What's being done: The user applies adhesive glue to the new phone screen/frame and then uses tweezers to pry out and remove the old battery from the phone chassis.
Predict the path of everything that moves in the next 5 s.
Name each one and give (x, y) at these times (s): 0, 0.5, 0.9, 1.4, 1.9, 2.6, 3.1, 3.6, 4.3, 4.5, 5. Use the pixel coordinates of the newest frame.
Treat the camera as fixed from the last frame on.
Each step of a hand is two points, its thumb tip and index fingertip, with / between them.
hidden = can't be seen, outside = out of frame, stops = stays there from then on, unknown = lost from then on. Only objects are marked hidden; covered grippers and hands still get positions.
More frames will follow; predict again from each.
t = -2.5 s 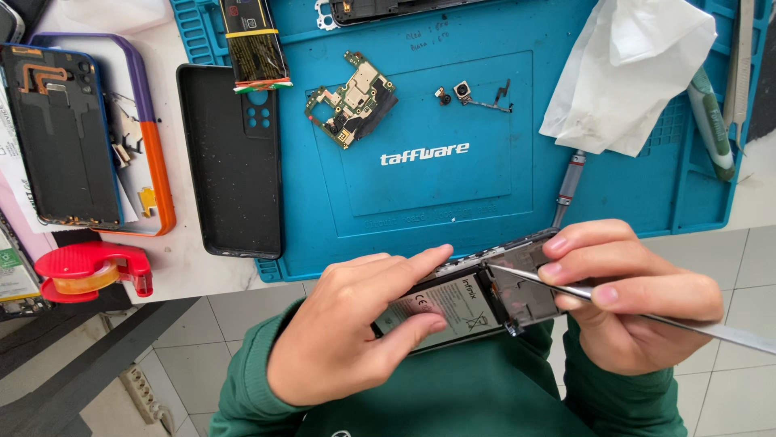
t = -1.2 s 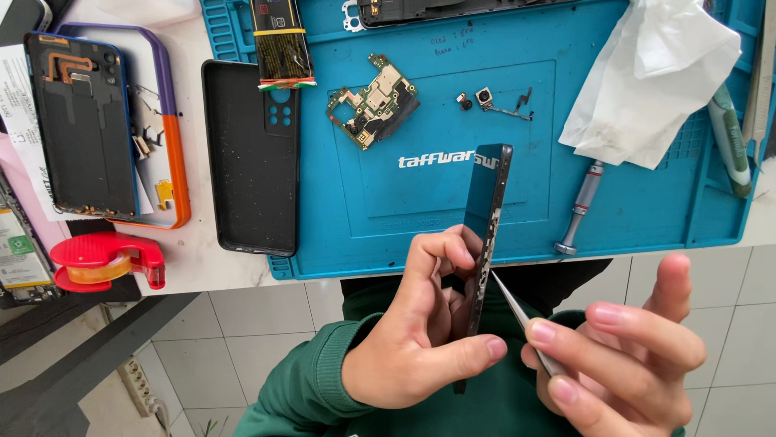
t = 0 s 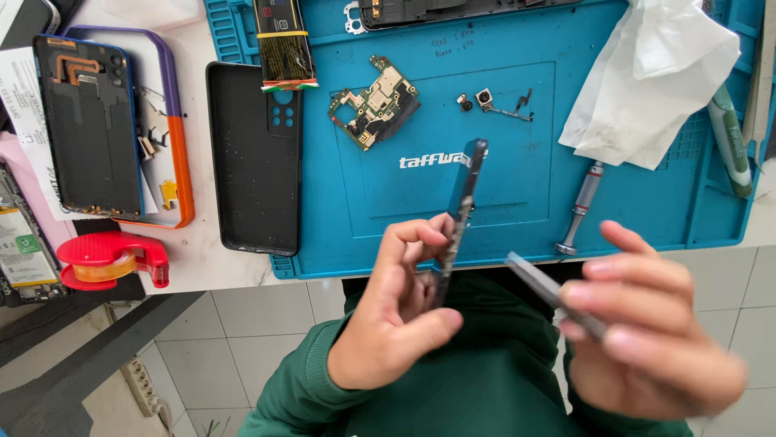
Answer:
phone chassis with screen and battery: (456, 231) (391, 223) (412, 225) (460, 215) (454, 213) (453, 203) (446, 200) (446, 211) (436, 217) stops
metal tweezers: (576, 310) (600, 175) (538, 145) (512, 137) stops
black OG-888 glue tube: (284, 32) (284, 32) (284, 32) (272, 21) outside (538, 166) (571, 159) (608, 180) (568, 183) (565, 184) (566, 193)
small black glue cap: hidden hidden hidden hidden hidden (415, 221) (409, 220) (403, 227) stops
left hand: (455, 313)/(441, 248) (367, 279)/(372, 221) (377, 266)/(401, 218) (392, 246)/(443, 216) (426, 228)/(430, 218) (425, 228)/(409, 206) (420, 228)/(409, 209) (417, 231)/(404, 209) stops
right hand: (573, 334)/(626, 335) (549, 206)/(582, 136) (533, 179)/(552, 112) (310, 12)/(233, 9) (319, 40)/(334, 7) (544, 212)/(523, 127) (537, 165)/(547, 118) (549, 227)/(610, 143) (511, 203)/(543, 119) (504, 201)/(535, 120) (509, 212)/(537, 129)

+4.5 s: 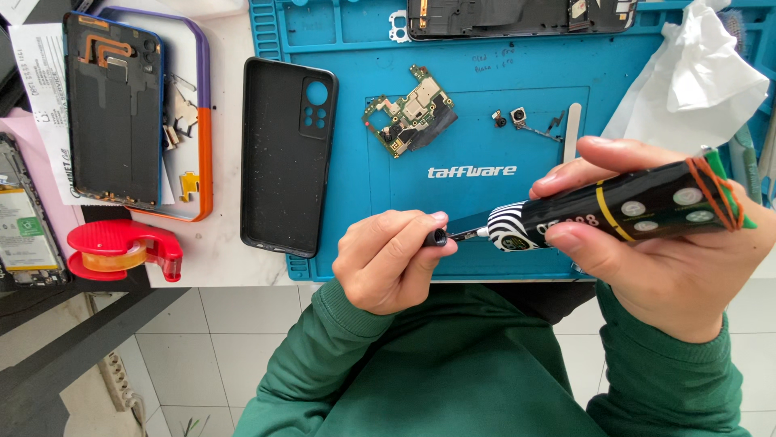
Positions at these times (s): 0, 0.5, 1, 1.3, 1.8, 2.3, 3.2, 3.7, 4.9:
phone chassis with screen and battery: (473, 231) (473, 229) (474, 230) (476, 229) (480, 229) (484, 228) (487, 227) (490, 228) (475, 222)
black OG-888 glue tube: (612, 209) (612, 218) (612, 228) (618, 221) (634, 212) (650, 207) (675, 207) (684, 210) (612, 174)
right hand: (550, 221)/(589, 144) (554, 232)/(592, 153) (546, 242)/(586, 164) (553, 231)/(594, 158) (567, 222)/(605, 147) (578, 216)/(620, 139) (602, 211)/(650, 132) (614, 222)/(663, 140) (611, 192)/(603, 116)

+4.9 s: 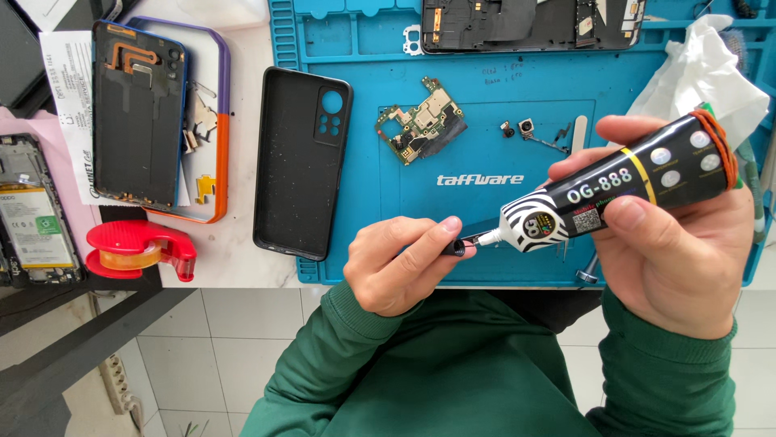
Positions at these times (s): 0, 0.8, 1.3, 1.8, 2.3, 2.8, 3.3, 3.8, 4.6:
phone chassis with screen and battery: (484, 228) (483, 229) (490, 229) (496, 229) (495, 232) (502, 229) (504, 235) (505, 232) (495, 233)
metal tweezers: (577, 143) (577, 143) (577, 143) (577, 143) (577, 143) (577, 143) (583, 182) (738, 228) (642, 259)
black OG-888 glue tube: (618, 183) (631, 201) (563, 225) outside (373, 19) (402, 40) stops
small black glue cap: (455, 248) (454, 246) (445, 243) outside hidden hidden hidden hidden hidden
left hand: (464, 248)/(452, 225) (462, 245)/(451, 225) (454, 248)/(446, 227) (472, 247)/(448, 225) (471, 244)/(453, 230) (466, 243)/(452, 230) (465, 263)/(457, 241) stops
right hand: (617, 201)/(609, 129) (615, 228)/(629, 139) (511, 269)/(540, 185) outside (371, 13)/(395, 4) (656, 69)/(648, 44) (583, 226)/(584, 172) (718, 230)/(742, 202) (561, 268)/(575, 248)

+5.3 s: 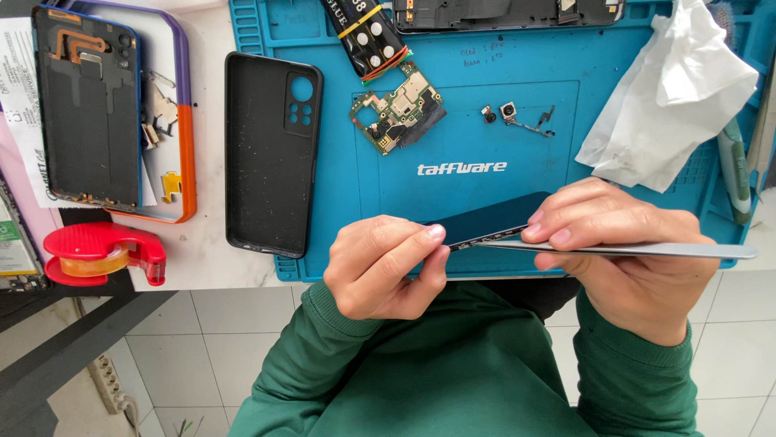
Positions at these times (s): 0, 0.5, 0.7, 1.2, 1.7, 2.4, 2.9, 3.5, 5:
metal tweezers: (618, 249) (621, 247) (622, 250) (628, 251) (633, 252) (633, 250) (643, 250) (652, 250) (674, 247)
right hand: (537, 258)/(554, 238) (542, 254)/(557, 237) (543, 260)/(558, 242) (551, 257)/(564, 242) (554, 258)/(568, 243) (562, 254)/(570, 239) (564, 260)/(572, 244) (567, 259)/(577, 241) (583, 249)/(595, 238)

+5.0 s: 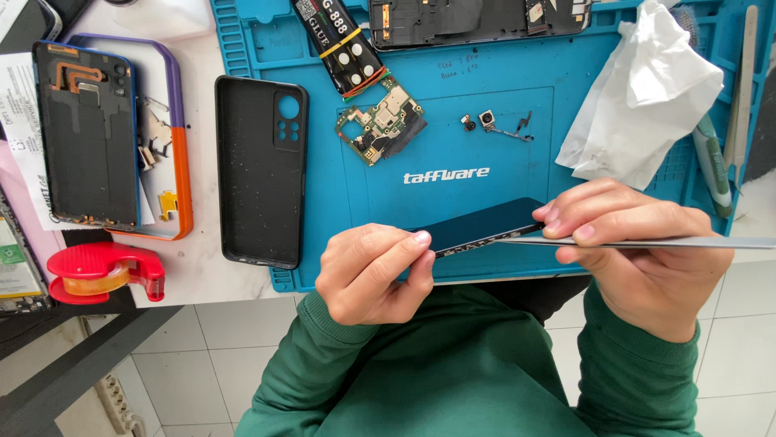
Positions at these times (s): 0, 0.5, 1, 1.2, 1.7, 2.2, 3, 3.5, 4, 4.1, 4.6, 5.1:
phone chassis with screen and battery: (464, 231) (464, 231) (467, 232) (468, 232) (470, 232) (468, 232) (473, 231) (424, 259) (443, 245) (440, 241) (442, 238) (454, 250)
metal tweezers: (640, 243) (643, 243) (649, 247) (650, 243) (656, 245) (661, 245) (699, 211) (566, 176) (569, 169) (570, 168) (574, 159) (574, 159)
thin black flex cable: (514, 132) (514, 132) (514, 132) (514, 132) (514, 132) (514, 132) (514, 132) (514, 132) (507, 133) (500, 132) (558, 161) (507, 249)
left hand: (426, 249)/(425, 239) (427, 249)/(426, 239) (428, 249)/(425, 240) (428, 248)/(427, 239) (427, 249)/(427, 237) (427, 249)/(426, 239) (431, 252)/(427, 227) (401, 257)/(392, 255) (421, 225)/(412, 222) (412, 216)/(411, 214) (399, 220)/(403, 208) (508, 274)/(504, 244)
right hand: (560, 248)/(571, 237) (564, 249)/(575, 236) (572, 258)/(580, 241) (574, 253)/(585, 236) (578, 255)/(591, 239) (587, 255)/(598, 241) (655, 222)/(690, 196) (561, 216)/(570, 169) (509, 141)/(519, 127) (510, 129)/(513, 133) (577, 165)/(569, 160) (522, 262)/(537, 208)

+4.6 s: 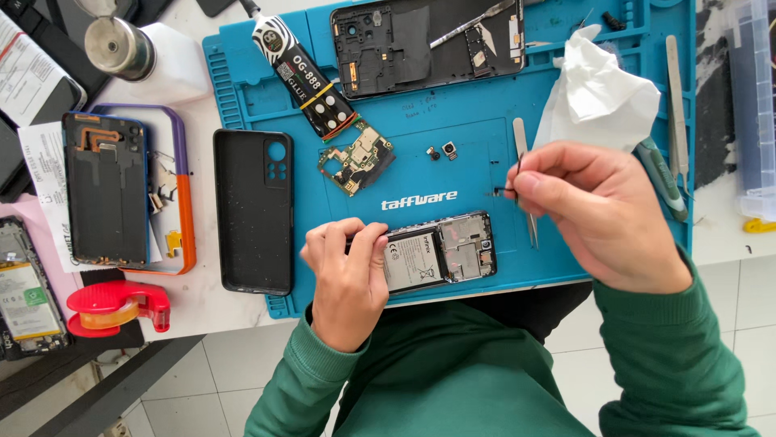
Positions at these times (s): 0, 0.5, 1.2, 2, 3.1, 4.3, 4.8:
phone chassis with screen and battery: (418, 255) (415, 260) (415, 260) (418, 257) (436, 253) (429, 257) (430, 257)
thin black flex cable: (512, 180) (474, 260) (461, 261) (471, 244) (456, 260) (447, 261) (448, 260)
left hand: (379, 241)/(382, 230) (461, 278)/(459, 253) (436, 253)/(445, 247) (414, 304)/(372, 228) (407, 262)/(403, 246) (397, 266)/(409, 268) (407, 262)/(425, 267)
right hand: (522, 181)/(516, 177) (483, 270)/(492, 221) (470, 280)/(485, 266) (486, 251)/(483, 239) (488, 270)/(480, 257) (488, 268)/(473, 258) (486, 270)/(473, 256)

